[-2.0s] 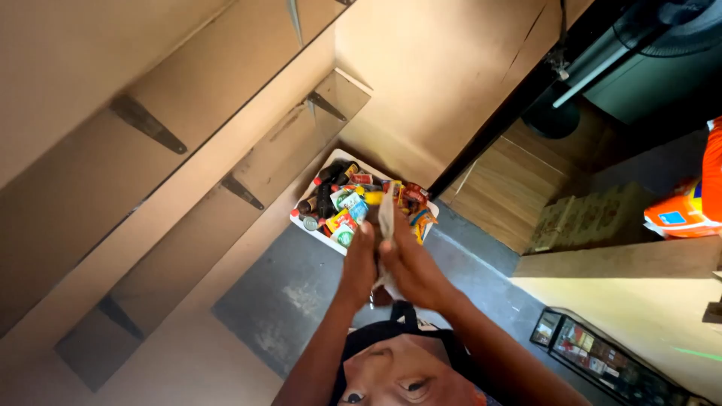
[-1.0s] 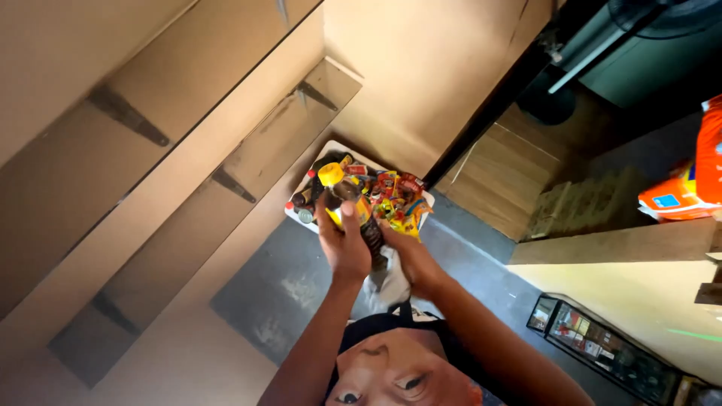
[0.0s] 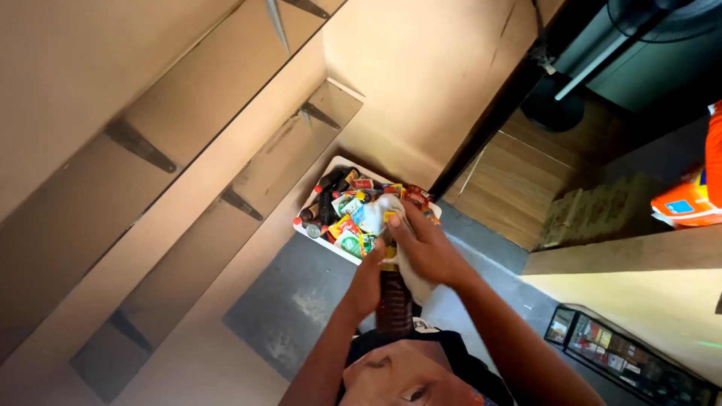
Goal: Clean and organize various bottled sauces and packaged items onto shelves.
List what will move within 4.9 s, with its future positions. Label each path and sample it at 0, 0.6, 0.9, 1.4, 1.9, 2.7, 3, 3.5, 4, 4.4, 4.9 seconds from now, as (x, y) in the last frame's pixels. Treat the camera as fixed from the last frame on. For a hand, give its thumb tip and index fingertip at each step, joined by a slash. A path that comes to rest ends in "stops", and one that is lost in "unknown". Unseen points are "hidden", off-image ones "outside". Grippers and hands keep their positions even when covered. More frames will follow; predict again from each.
pale wiping cloth: (397, 242) (407, 237) (396, 287) (415, 281) (375, 258) hidden hidden outside outside outside outside
yellow-capped brown sauce bottle: (393, 282) (389, 253) (371, 214) (372, 227) (313, 211) hidden hidden hidden hidden hidden hidden
left hand: (374, 243)/(402, 239) (386, 230)/(397, 240) (372, 207)/(363, 196) (359, 216)/(356, 198) (311, 206)/(297, 175) unknown
right hand: (393, 218)/(388, 203) (404, 199)/(393, 196) (391, 227)/(375, 224) (406, 227)/(409, 253) (353, 242)/(340, 189) unknown

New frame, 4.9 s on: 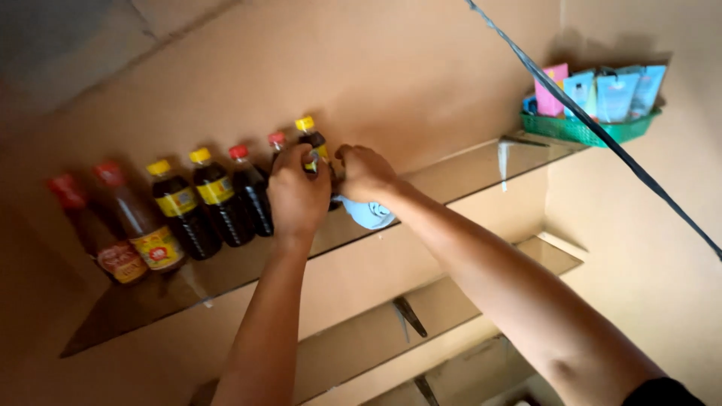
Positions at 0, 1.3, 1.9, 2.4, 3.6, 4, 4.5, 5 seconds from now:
pale wiping cloth: (369, 213) outside outside outside outside outside outside outside
left hand: (320, 158)/(307, 146) outside outside outside outside outside outside outside
right hand: (330, 182)/(339, 155) outside outside outside outside outside outside outside

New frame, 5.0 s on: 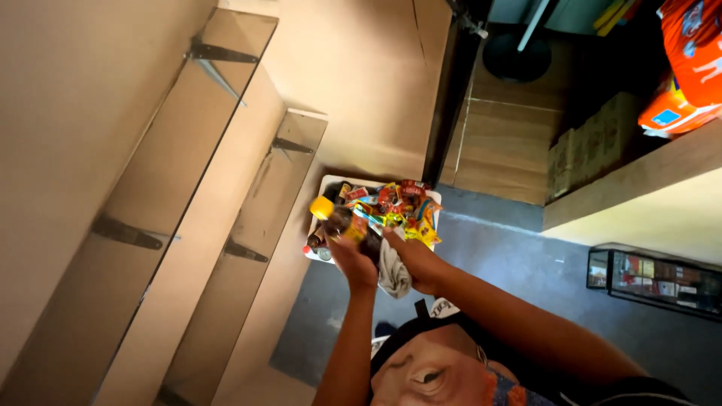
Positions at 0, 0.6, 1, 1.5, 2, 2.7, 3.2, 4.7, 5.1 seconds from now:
pale wiping cloth: (393, 268) (369, 232) (416, 243) (398, 227) (400, 236) (406, 249) (401, 235) (411, 248) (421, 227)
yellow-capped brown sauce bottle: (350, 231) (380, 261) (392, 286) (391, 272) (349, 247) (338, 229) (341, 238) (356, 240) (375, 242)
left hand: (338, 239)/(331, 213) (367, 244)/(376, 232) (370, 250)/(414, 263) (412, 251)/(400, 243) (364, 227)/(354, 218) (352, 210)/(332, 200) (356, 218)/(326, 213) (393, 235)/(359, 216) (413, 236)/(368, 217)
right hand: (388, 228)/(374, 247) (365, 247)/(371, 209) (389, 209)/(380, 223) (390, 204)/(391, 210) (397, 218)/(387, 220) (400, 238)/(390, 237) (390, 238)/(392, 236) (407, 235)/(381, 238) (407, 235)/(390, 234)

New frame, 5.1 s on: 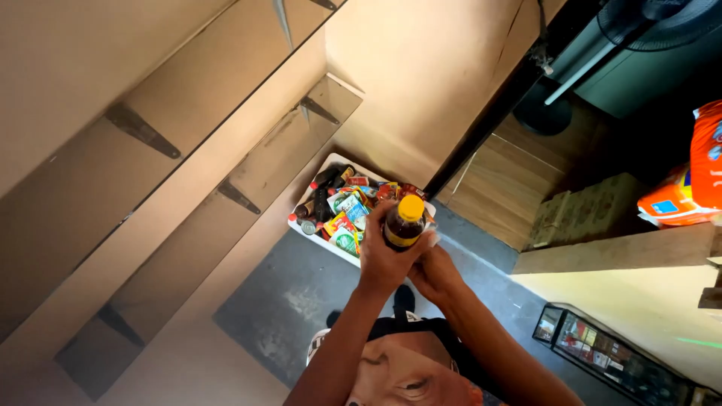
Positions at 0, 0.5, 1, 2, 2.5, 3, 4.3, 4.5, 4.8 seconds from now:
pale wiping cloth: (430, 231) (428, 226) (430, 214) (424, 232) (412, 258) (400, 233) (414, 197) (421, 199) (410, 216)
yellow-capped brown sauce bottle: (404, 229) (406, 223) (432, 272) (402, 218) (384, 204) (372, 198) (402, 260) (404, 258) (375, 233)
left hand: (431, 236)/(392, 203) (429, 240)/(389, 210) (419, 250)/(446, 271) (417, 236)/(391, 200) (394, 199)/(380, 194) (373, 201)/(358, 189) (383, 224)/(424, 244) (422, 251)/(403, 238) (399, 230)/(377, 214)
right hand: (415, 234)/(397, 227) (411, 233)/(395, 229) (444, 196)/(430, 190) (421, 230)/(399, 227) (426, 217)/(404, 220) (399, 237)/(398, 217) (415, 209)/(407, 177) (404, 211)/(410, 187) (409, 228)/(400, 222)

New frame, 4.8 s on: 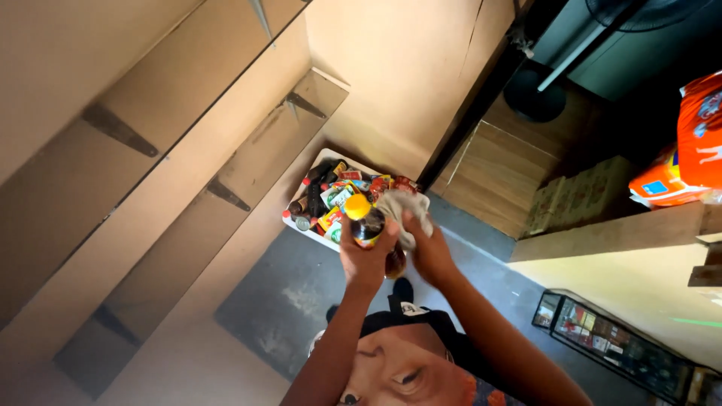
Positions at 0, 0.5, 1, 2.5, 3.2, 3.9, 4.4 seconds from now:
pale wiping cloth: (407, 213) (404, 248) (354, 259) outside outside outside (162, 43)
yellow-capped brown sauce bottle: (371, 231) (359, 231) (294, 234) hidden hidden hidden hidden
left hand: (395, 228)/(373, 213) (385, 224)/(360, 211) (322, 227)/(299, 205) unknown
right hand: (406, 226)/(397, 219) (406, 251)/(395, 232) (336, 272)/(328, 227) unknown

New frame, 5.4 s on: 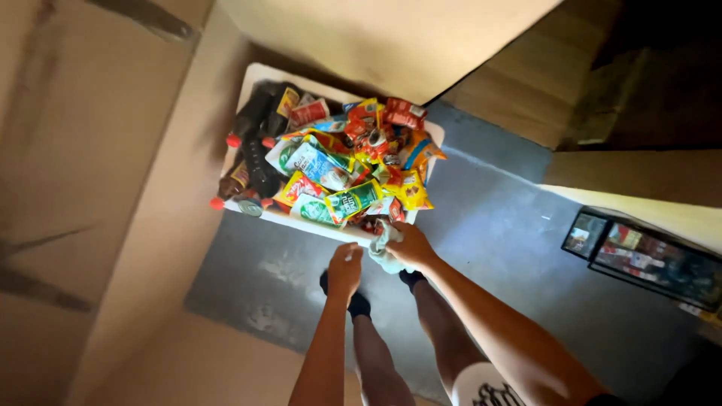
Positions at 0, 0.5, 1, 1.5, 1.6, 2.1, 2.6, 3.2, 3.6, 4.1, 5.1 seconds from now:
pale wiping cloth: (385, 248) (329, 211) (281, 186) (301, 206) (310, 215) (382, 343) (454, 375) outside outside (480, 398) outside
red-capped dark soy sauce bottle: (259, 169) (259, 169) (255, 167) (266, 198) (276, 210) (340, 313) (401, 360) outside outside outside (335, 369)
left hand: (360, 248)/(356, 243) (286, 200)/(271, 218) (271, 200)/(273, 194) (286, 211)/(280, 220) (296, 216)/(284, 222) (380, 288)/(356, 249) (383, 299)/(379, 286) outside (415, 376)/(415, 333) outside (286, 329)/(317, 272)
right hand: (386, 244)/(388, 227) (338, 208)/(333, 197) (288, 193)/(270, 171) (307, 213)/(273, 184) (300, 223)/(280, 191) (366, 335)/(357, 277) (442, 383)/(455, 348) outside outside/(476, 381) (543, 394)/(461, 350) outside

